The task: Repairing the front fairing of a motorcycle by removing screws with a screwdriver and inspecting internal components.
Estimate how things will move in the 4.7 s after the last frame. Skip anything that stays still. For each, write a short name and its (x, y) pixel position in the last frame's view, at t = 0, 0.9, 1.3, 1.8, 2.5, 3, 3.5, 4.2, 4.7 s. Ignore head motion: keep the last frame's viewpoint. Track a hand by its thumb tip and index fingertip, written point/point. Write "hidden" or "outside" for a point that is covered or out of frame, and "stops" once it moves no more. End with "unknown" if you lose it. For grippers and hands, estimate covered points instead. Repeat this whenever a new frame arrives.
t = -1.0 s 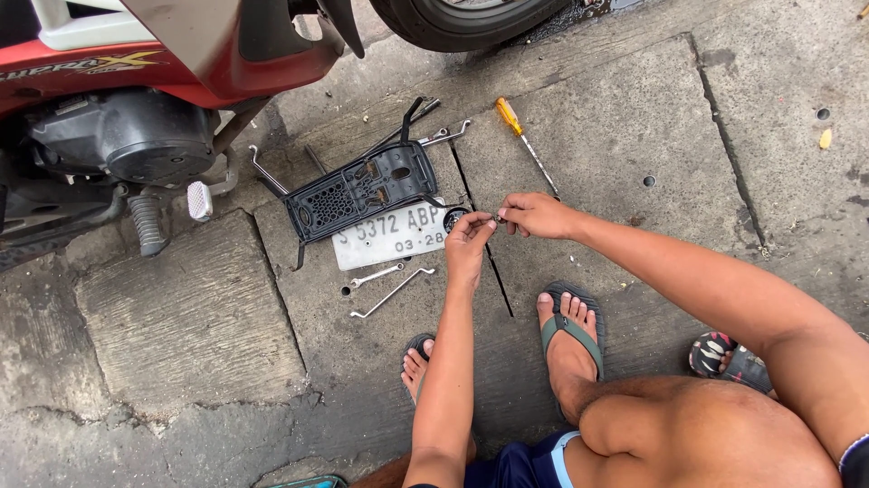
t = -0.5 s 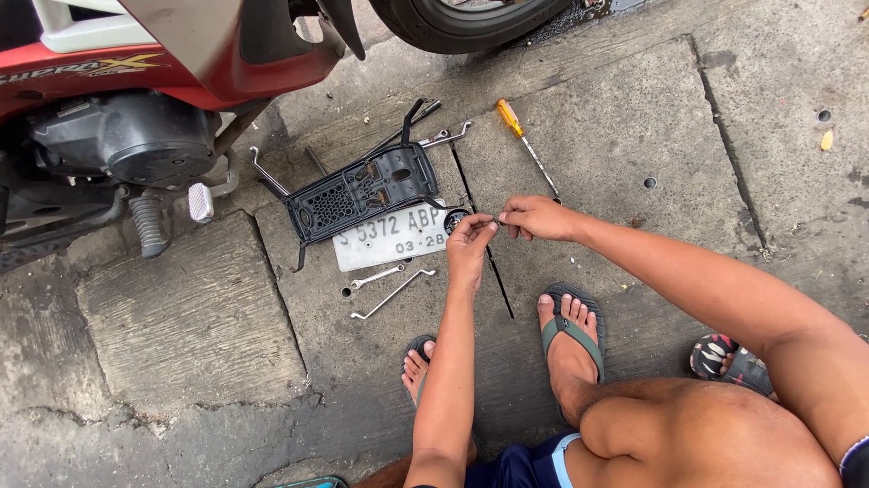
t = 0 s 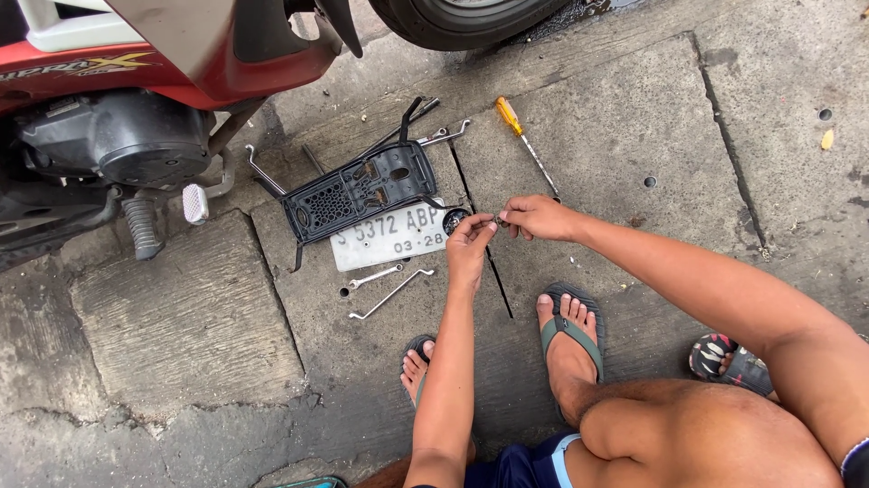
right hand: (505, 218)/(504, 227) (505, 229)/(500, 216) (506, 225)/(501, 213) stops

